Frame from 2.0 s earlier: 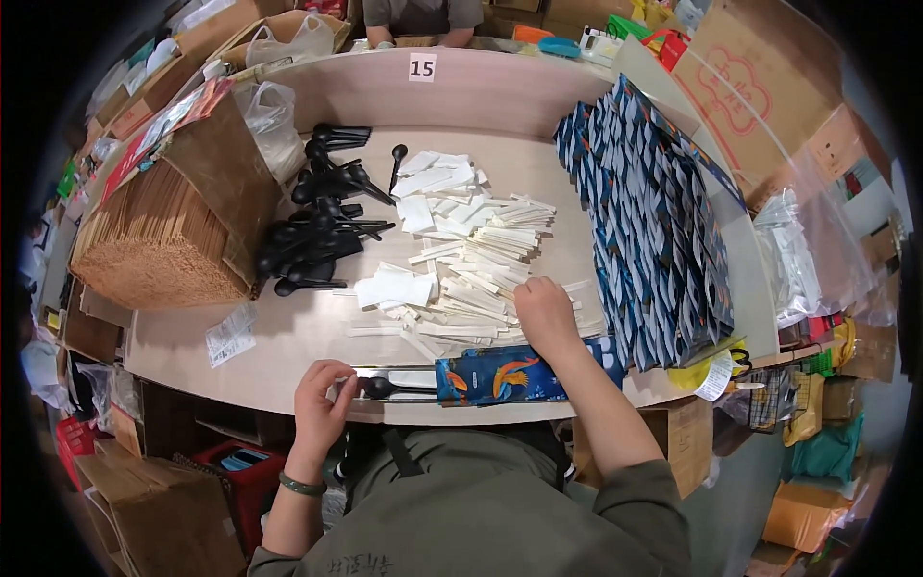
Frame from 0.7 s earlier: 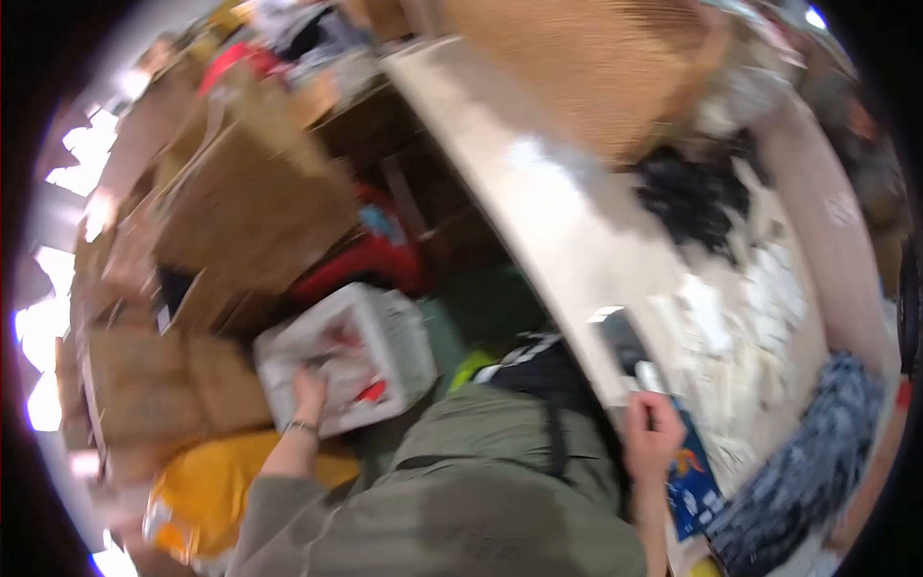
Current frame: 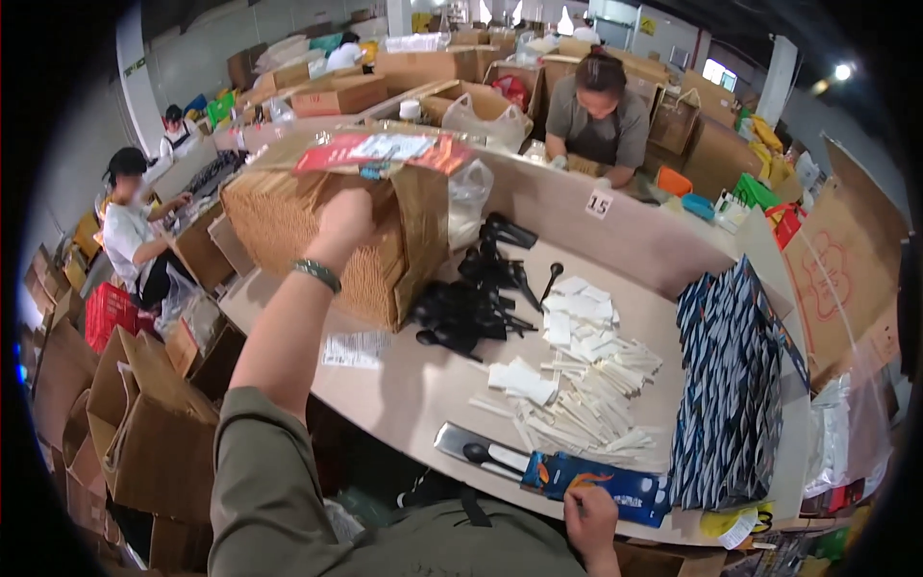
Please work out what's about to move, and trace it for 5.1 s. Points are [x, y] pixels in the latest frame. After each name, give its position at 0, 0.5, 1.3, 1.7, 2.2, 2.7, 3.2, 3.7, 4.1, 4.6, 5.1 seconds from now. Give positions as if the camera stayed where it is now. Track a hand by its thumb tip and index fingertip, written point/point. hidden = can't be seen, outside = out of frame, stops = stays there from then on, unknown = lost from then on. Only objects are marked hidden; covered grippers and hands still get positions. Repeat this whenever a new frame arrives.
long metal scoop tray: [477, 450] [477, 450] [487, 450] [488, 438] [500, 404] [578, 488] [504, 464] [480, 453] stops
blue printed pouch: [598, 486] [598, 481] [590, 504] [599, 508] [734, 429] hidden hidden hidden hidden hidden hidden
blue printed pouch: hidden hidden [627, 480] [627, 480] [627, 480] [625, 485] [610, 481] [605, 485] [597, 474] [591, 469] [600, 472]
pair of wooden chopsticks: hidden [331, 239] [498, 449] hidden hidden hidden hidden hidden hidden hidden hidden
left hand: [367, 226]/[360, 219] [310, 296]/[316, 305] [480, 436]/[471, 412] [530, 480]/[532, 460] [475, 437]/[467, 410] [527, 518]/[546, 503] [466, 480]/[473, 440] [371, 232]/[368, 217] [348, 182]/[340, 170] [412, 191]/[410, 192] [348, 178]/[341, 163]
right hand: [569, 497]/[572, 498] [522, 499]/[518, 472] [523, 499]/[535, 478] [524, 501]/[532, 485] [597, 420]/[611, 420] [549, 499]/[557, 476] [542, 467]/[551, 474] [555, 483]/[558, 489] [545, 489]/[548, 488] [508, 460]/[512, 460] [534, 483]/[538, 481]

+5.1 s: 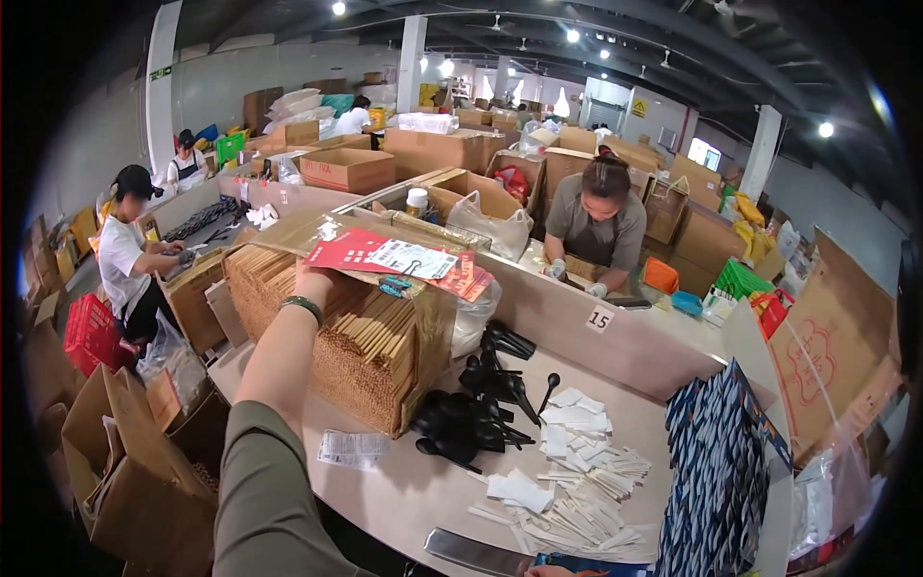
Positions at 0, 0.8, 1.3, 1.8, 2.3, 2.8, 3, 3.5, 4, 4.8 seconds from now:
black plastic spoon: hidden hidden hidden hidden hidden [458, 464] [468, 467] [478, 545] [490, 550] [490, 550]
white napkin and toothpick packet: hidden hidden hidden hidden hidden [522, 485] [502, 534] [502, 555] [513, 551] [513, 551]
left hand: [355, 267]/[348, 248] [319, 304]/[302, 278] [298, 309]/[265, 307] [372, 453]/[341, 420] [444, 468]/[449, 458] [456, 465]/[451, 460] [453, 474]/[444, 472] [465, 547]/[471, 541] [470, 515]/[485, 506] [376, 317]/[375, 310]
right hand: outside/[532, 576] [514, 564]/[520, 564] outside/[532, 570] [562, 559]/[563, 558] [593, 514]/[597, 515] [538, 499]/[539, 498] [514, 542]/[516, 540] [509, 572]/[524, 565] outside/[509, 563] outside/[519, 570]

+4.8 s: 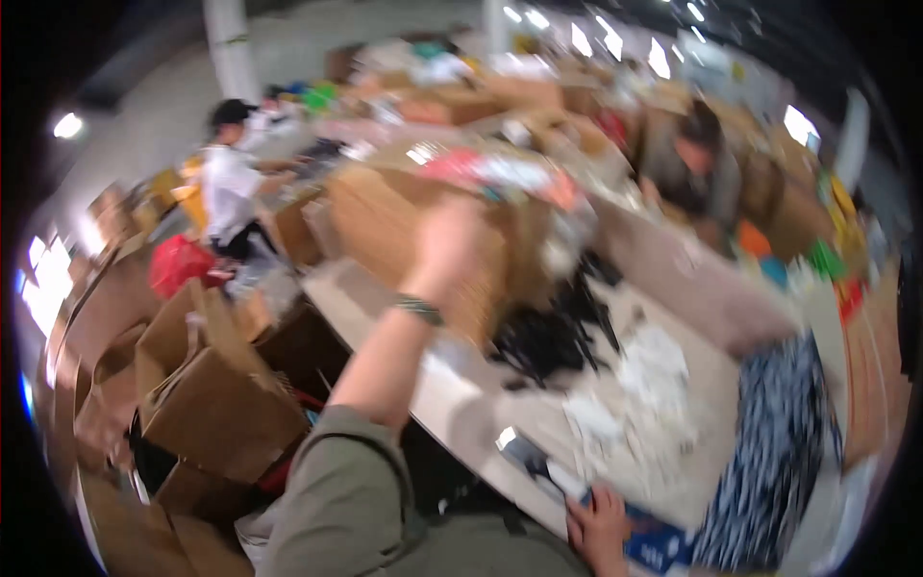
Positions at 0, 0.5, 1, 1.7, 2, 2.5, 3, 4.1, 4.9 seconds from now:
long metal scoop tray: [538, 463] [538, 463] [542, 463] [562, 434] [615, 538] [569, 488] [558, 481] [528, 472] [512, 471]
blue printed pouch: [639, 534] [627, 528] [615, 537] [813, 474] [818, 457] [824, 429] [828, 402] [838, 396] hidden
pair of wooden chopsticks: hidden [527, 466] [554, 471] hidden hidden hidden hidden hidden hidden
left hand: [467, 224]/[466, 218] [483, 433]/[487, 432] [537, 473]/[537, 448] [530, 479]/[528, 461] [557, 557]/[584, 537] [525, 505]/[541, 469] [518, 501]/[533, 460] [568, 535]/[599, 500] [574, 521]/[599, 490]
right hand: [569, 522]/[566, 503] [563, 517]/[563, 496] [553, 517]/[574, 499] [761, 454]/[764, 456] [595, 530]/[613, 516] [587, 503]/[594, 510] [577, 500]/[585, 502] [808, 409]/[816, 402] [817, 437]/[816, 447]

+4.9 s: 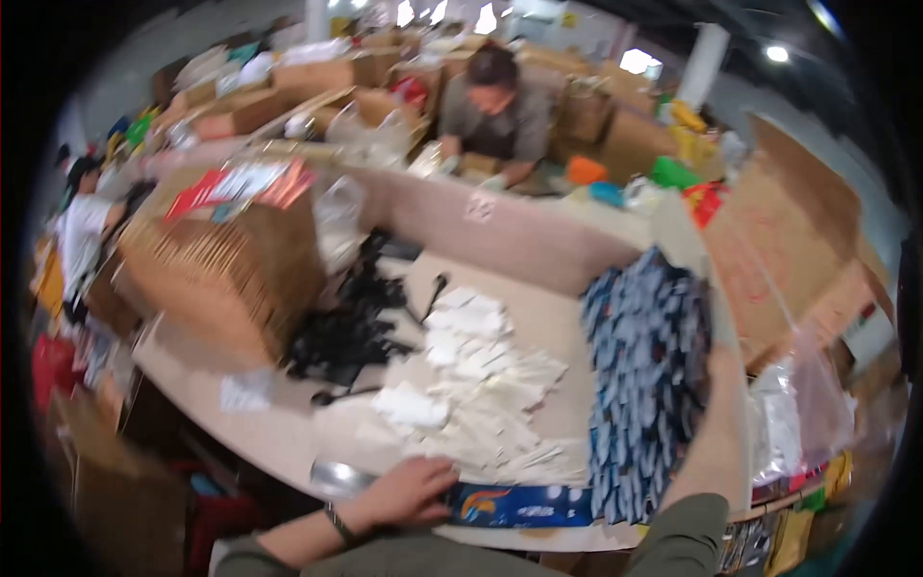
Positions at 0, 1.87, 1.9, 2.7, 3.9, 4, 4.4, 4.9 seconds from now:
long metal scoop tray: [358, 485] [378, 476] stops
blue printed pouch: [516, 505] [461, 502] [461, 502] [461, 502] [506, 513] [505, 509] [505, 519] [501, 503]
black plastic spoon: [339, 395] [334, 436] [334, 436] [325, 435] [381, 480] stops
white napkin and toothpick packet: hidden [410, 394] [411, 394] [372, 473] [400, 488] stops
left hand: [446, 514]/[457, 478] [336, 449]/[332, 441] [336, 449]/[331, 440] [330, 444]/[326, 439] [239, 246]/[238, 245] [239, 235]/[238, 236] [224, 253]/[226, 245] [315, 451]/[319, 447]
right hand: [712, 343]/[715, 352] [439, 399]/[445, 398] [439, 398]/[445, 397] [413, 487]/[417, 482] [425, 506]/[418, 487] [427, 502]/[418, 483] [430, 514]/[417, 497] [431, 511]/[417, 491]

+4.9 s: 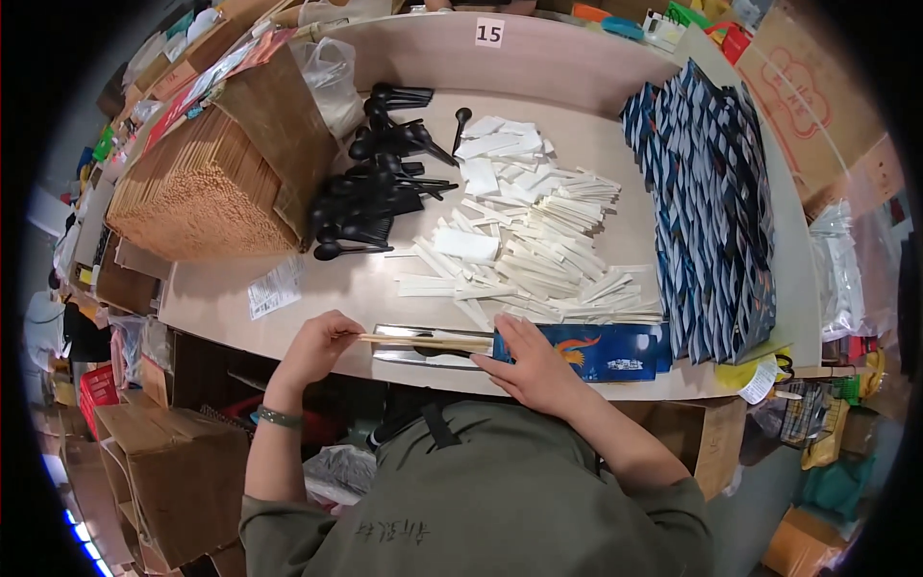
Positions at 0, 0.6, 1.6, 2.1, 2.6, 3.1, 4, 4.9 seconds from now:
long metal scoop tray: [431, 346] [402, 329] [510, 338] [474, 344] [454, 355] [435, 349] stops
blue printed pouch: [580, 351] [557, 367] hidden hidden hidden hidden hidden hidden
blue printed pouch: hidden [585, 333] [594, 347] [600, 351] [577, 354] [577, 354] [583, 354] [564, 342]
black plastic spoon: hidden hidden hidden hidden hidden [338, 250] [409, 330] [443, 345]
white napkin and toothpick packet: hidden hidden hidden [464, 247] [464, 247] [453, 280] [429, 356] [474, 346]
left hand: [357, 340]/[361, 334] [466, 357]/[464, 334] [489, 410]/[507, 374] [447, 388]/[435, 343] [447, 363]/[442, 311] [364, 265]/[364, 256] [405, 342]/[402, 336] [197, 141]/[196, 129]
right hand: [496, 378]/[477, 357] [477, 382]/[482, 357] [554, 388]/[558, 356] [517, 355]/[533, 356] [525, 291]/[537, 291] [490, 251]/[499, 250] [453, 366]/[460, 356] [459, 374]/[450, 352]

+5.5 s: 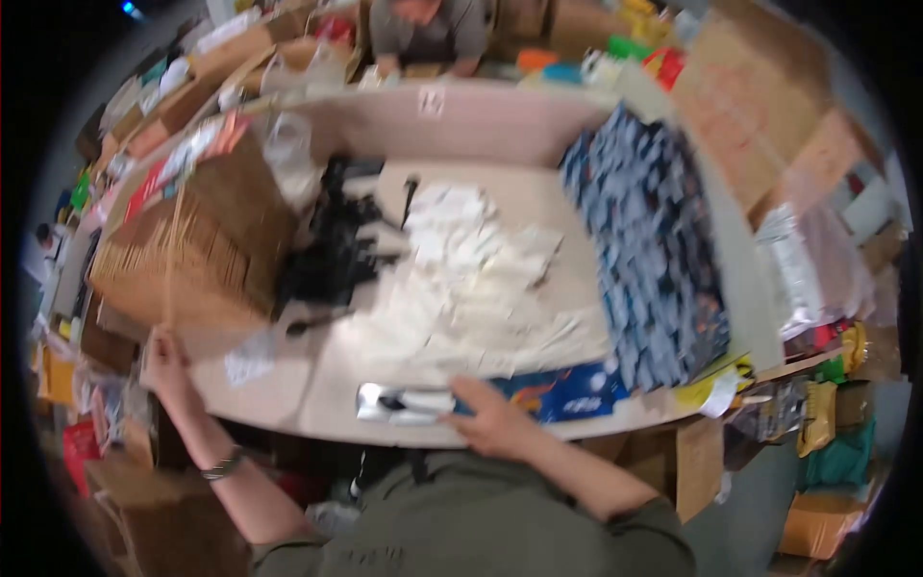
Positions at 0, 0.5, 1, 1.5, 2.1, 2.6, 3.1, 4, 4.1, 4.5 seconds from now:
long metal scoop tray: [408, 404] [398, 412] [378, 396] [404, 419] [511, 409] [435, 402] [401, 413] [389, 414] stops
blue printed pouch: [539, 395] [526, 417] [525, 421] [519, 420] hidden hidden hidden hidden hidden hidden
blue printed pouch: hidden [548, 387] [548, 387] [548, 387] [559, 387] [552, 390] [516, 395] stops
pair of wooden chopsticks: [172, 260] [415, 404] hidden hidden hidden hidden hidden hidden hidden hidden
bunch of white folded napkins: [448, 206] [448, 206] [448, 206] [448, 206] [448, 206] [448, 206] [448, 206] [458, 223] [455, 213] [430, 342]
left hand: [171, 335]/[177, 334] [394, 409]/[382, 400] [424, 416]/[419, 390] [402, 429]/[381, 387] [473, 463]/[484, 429] [410, 443]/[399, 401] [409, 391]/[398, 351] [450, 239]/[453, 222] [442, 231]/[446, 214] [420, 377]/[430, 319]
right hand: [463, 429]/[440, 415] [445, 437]/[423, 423] [449, 439]/[446, 409] [429, 431]/[425, 423] [516, 441]/[510, 405] [472, 404]/[487, 404] [468, 339]/[476, 333] [479, 338]/[486, 330] [479, 338]/[486, 330] [490, 326]/[496, 317]

